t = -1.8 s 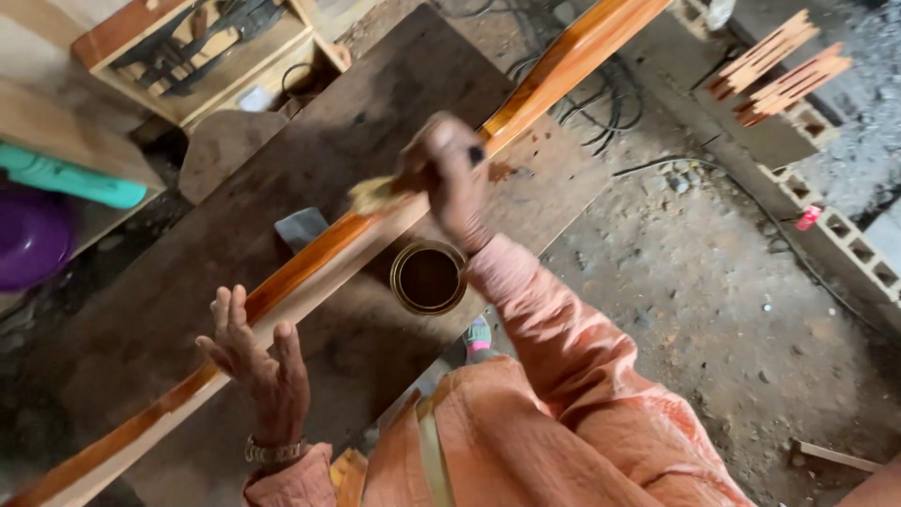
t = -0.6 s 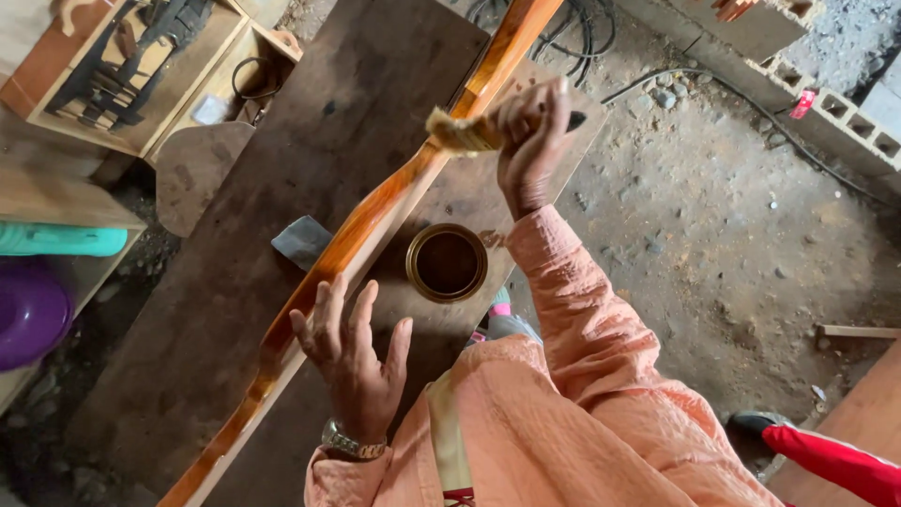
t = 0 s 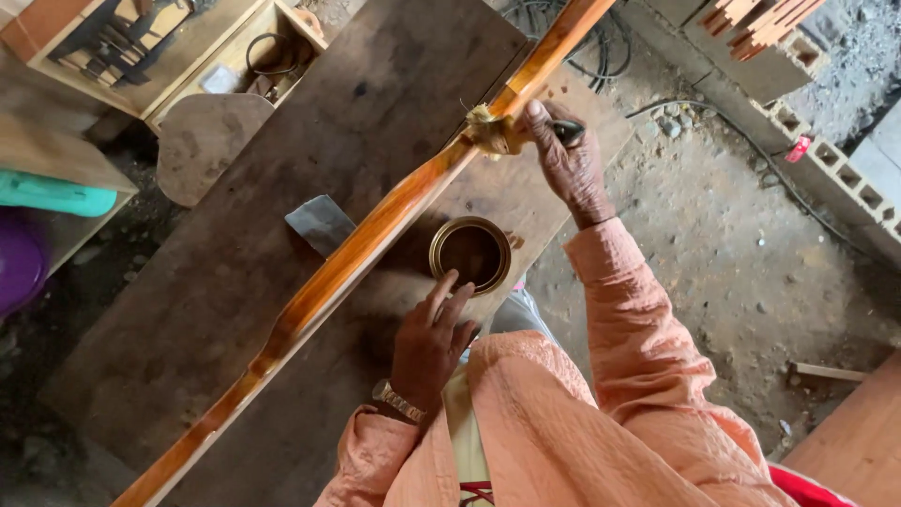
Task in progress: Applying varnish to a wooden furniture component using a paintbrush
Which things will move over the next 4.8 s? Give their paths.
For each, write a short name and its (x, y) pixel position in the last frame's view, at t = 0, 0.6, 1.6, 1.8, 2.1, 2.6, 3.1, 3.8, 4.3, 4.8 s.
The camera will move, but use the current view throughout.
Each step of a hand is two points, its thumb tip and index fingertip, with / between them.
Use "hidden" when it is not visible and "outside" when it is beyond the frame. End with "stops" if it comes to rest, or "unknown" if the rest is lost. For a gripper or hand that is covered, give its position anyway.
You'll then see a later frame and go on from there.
yellow-handled paintbrush: (518, 132) (557, 142) (702, 32) (682, 3) (562, 131) (668, 35) (579, 136) (530, 175) outside (651, 15)
left hand: (476, 317)/(475, 283) (486, 299)/(464, 272) (416, 230)/(356, 202) (409, 231)/(357, 207) (409, 232)/(365, 215) (406, 230)/(364, 218) (424, 222)/(376, 203) (431, 231)/(376, 201) (434, 243)/(380, 216) (500, 276)/(432, 251)
right hand: (523, 102)/(514, 121) (601, 158)/(548, 150) (694, 62)/(693, 29) (669, 41)/outside (564, 162)/(574, 120) (649, 73)/(668, 31) (585, 162)/(579, 141) (543, 205)/(533, 173) (685, 20)/(673, 10) (645, 51)/(638, 39)

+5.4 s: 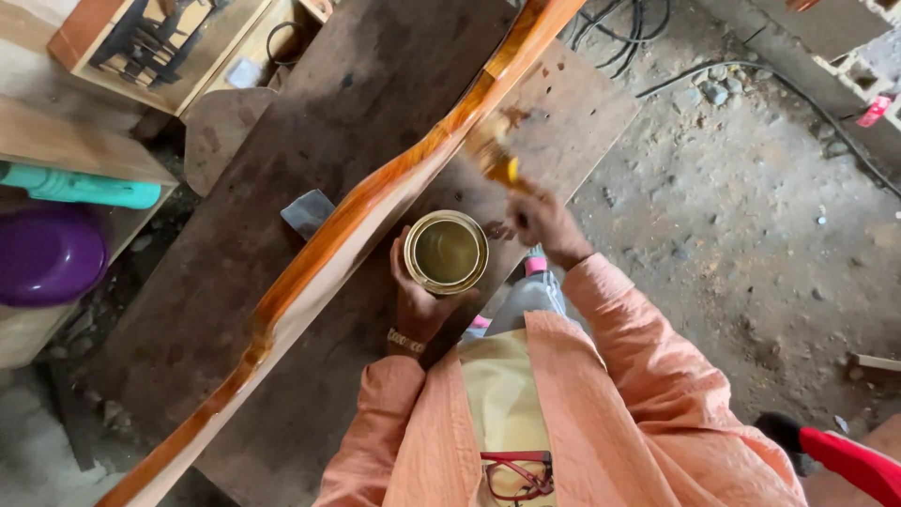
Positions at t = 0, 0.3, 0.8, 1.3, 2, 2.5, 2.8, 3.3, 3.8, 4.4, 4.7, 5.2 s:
yellow-handled paintbrush: (507, 170) (517, 136) (490, 195) (483, 225) (399, 325) (444, 343) (453, 355) (402, 432) (400, 426) (397, 419) (444, 409) (404, 410)
open varnish can: (445, 253) (449, 253) (442, 259) (447, 262) (379, 380) (405, 362) (412, 374) (384, 399) (369, 413) (366, 414) (380, 401) (370, 393)
left hand: (477, 293)/(397, 243) (479, 280)/(412, 239) (465, 294)/(412, 248) (479, 291)/(410, 249) (428, 390)/(342, 355) (448, 389)/(359, 357) (451, 400)/(369, 377) (407, 410)/(343, 389) (388, 417)/(350, 398) (376, 423)/(329, 400) (393, 415)/(335, 389) (393, 408)/(325, 382)
right hand: (511, 214)/(506, 206) (510, 164)/(513, 141) (492, 224)/(493, 195) (484, 253)/(486, 223) (421, 345)/(409, 316) (465, 365)/(449, 336) (476, 379)/(459, 348) (426, 449)/(435, 434) (388, 391)/(410, 398) (403, 435)/(414, 414) (471, 423)/(457, 404) (427, 429)/(418, 407)

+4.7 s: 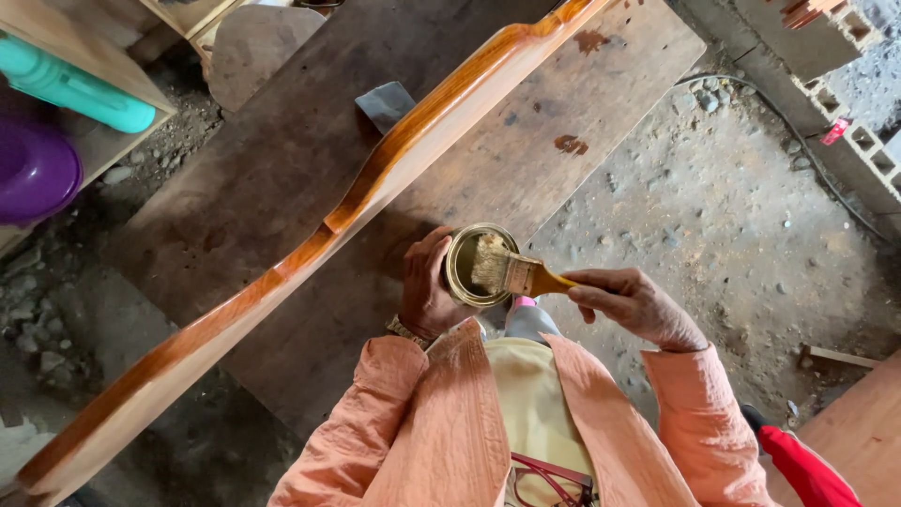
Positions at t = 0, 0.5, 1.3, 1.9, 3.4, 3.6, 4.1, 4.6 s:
yellow-handled paintbrush: (541, 280) (510, 270) (498, 265) (498, 248) (514, 223) (564, 164) (591, 112) (567, 98)
open varnish can: (480, 265) (472, 255) (441, 252) (438, 252) (401, 278) (386, 294) (375, 309) (375, 309)
left hand: (486, 287)/(447, 239) (489, 277)/(438, 230) (473, 273)/(414, 231) (473, 259)/(416, 226) (429, 323)/(404, 313) (420, 336)/(374, 337) (338, 354)/(275, 349) (348, 199)/(337, 184)
right hand: (572, 290)/(554, 275) (534, 288)/(526, 266) (522, 284)/(516, 262) (528, 259)/(517, 247) (537, 234)/(528, 224) (565, 188)/(558, 187) (597, 129)/(593, 115) (566, 118)/(570, 96)

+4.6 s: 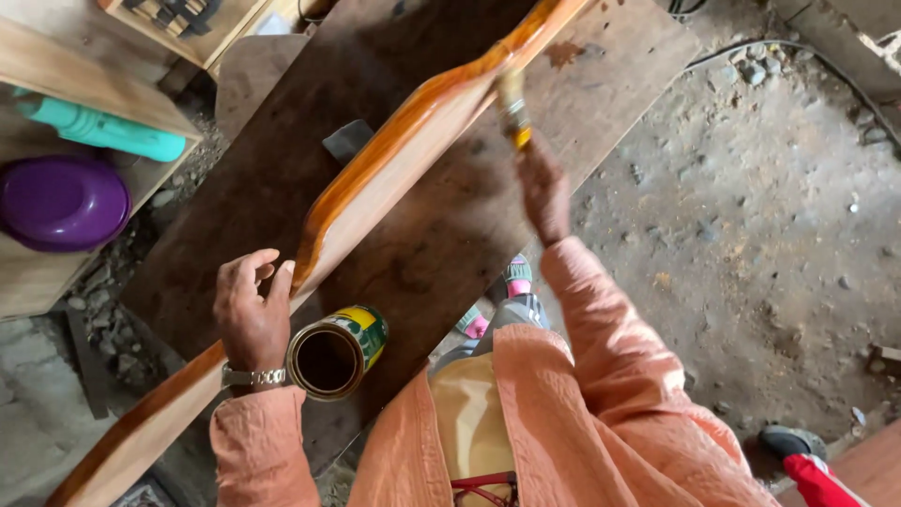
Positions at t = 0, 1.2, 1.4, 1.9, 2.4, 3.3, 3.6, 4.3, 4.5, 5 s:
yellow-handled paintbrush: (520, 134) (518, 127) (469, 187) (579, 86) (522, 149) (610, 25) (518, 118) (580, 75) (491, 147) (550, 101)
left hand: (289, 263)/(273, 252) (304, 277)/(297, 269) (305, 278)/(297, 268) (306, 281)/(298, 273) (309, 285)/(298, 269) (313, 289)/(295, 268) (314, 293)/(295, 270) stops
right hand: (519, 155)/(523, 131) (513, 150)/(519, 122) (477, 213)/(478, 187) (580, 103)/(580, 90) (531, 165)/(523, 159) (604, 41)/(591, 43) (512, 173)/(523, 125) (571, 104)/(574, 78) (500, 182)/(490, 153) (546, 131)/(549, 108)

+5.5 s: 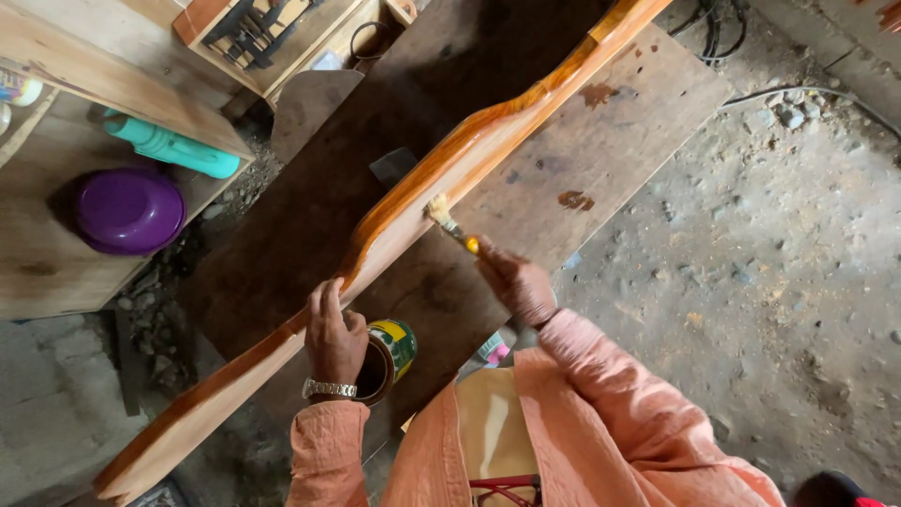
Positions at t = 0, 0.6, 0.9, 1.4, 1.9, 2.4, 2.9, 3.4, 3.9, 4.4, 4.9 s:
yellow-handled paintbrush: (470, 244) (503, 200) (484, 224) (522, 176) (533, 178) (441, 261) (570, 149) (444, 262) (564, 156) (367, 370) (361, 372)
left hand: (347, 317)/(341, 278) (344, 320)/(339, 278) (343, 321)/(339, 279) (344, 320)/(336, 278) (345, 321)/(336, 278) (343, 319)/(333, 277) (341, 318)/(332, 278) (339, 315)/(334, 278) (340, 308)/(339, 277) (316, 292)/(320, 279) (268, 321)/(277, 301)
right hand: (484, 261)/(482, 238) (501, 223)/(505, 193) (494, 244)/(498, 234) (517, 207)/(525, 178) (543, 205)/(544, 183) (455, 279)/(455, 262) (567, 178)/(572, 156) (456, 282)/(451, 259) (566, 184)/(574, 157) (382, 380)/(388, 375) (386, 381)/(384, 379)

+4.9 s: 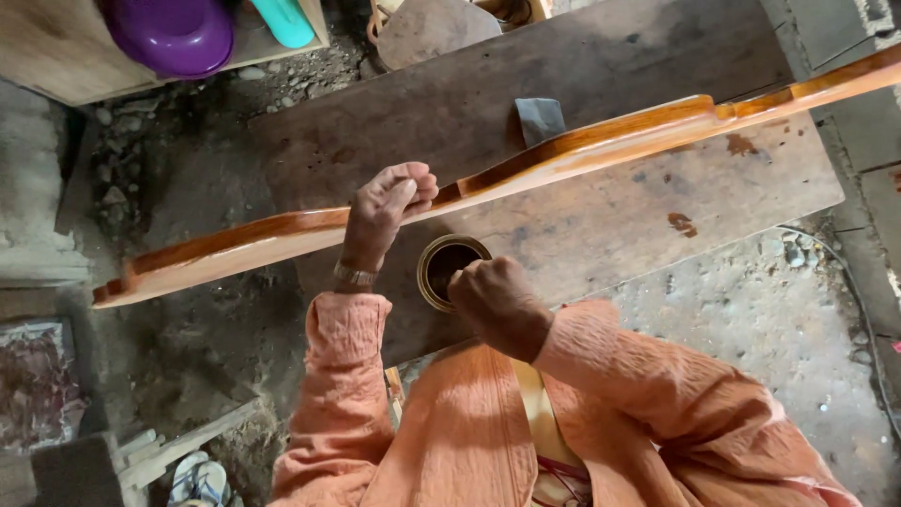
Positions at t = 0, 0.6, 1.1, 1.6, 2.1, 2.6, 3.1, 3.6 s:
yellow-handled paintbrush: (481, 276) (455, 278) (470, 272) (486, 271) (487, 282) (479, 286) (488, 292) (487, 292)
left hand: (412, 185)/(424, 171) (362, 274)/(359, 269) (221, 321)/(223, 317) (409, 315)/(365, 268) (488, 289)/(433, 247) (484, 283)/(433, 246) (491, 288)/(442, 245) (486, 293)/(446, 250)
right hand: (473, 300)/(472, 297) (461, 289)/(468, 286) (490, 277)/(500, 282) (502, 284)/(502, 272) (499, 295)/(496, 281) (504, 304)/(498, 296) (503, 308)/(498, 291) (502, 312)/(497, 296)

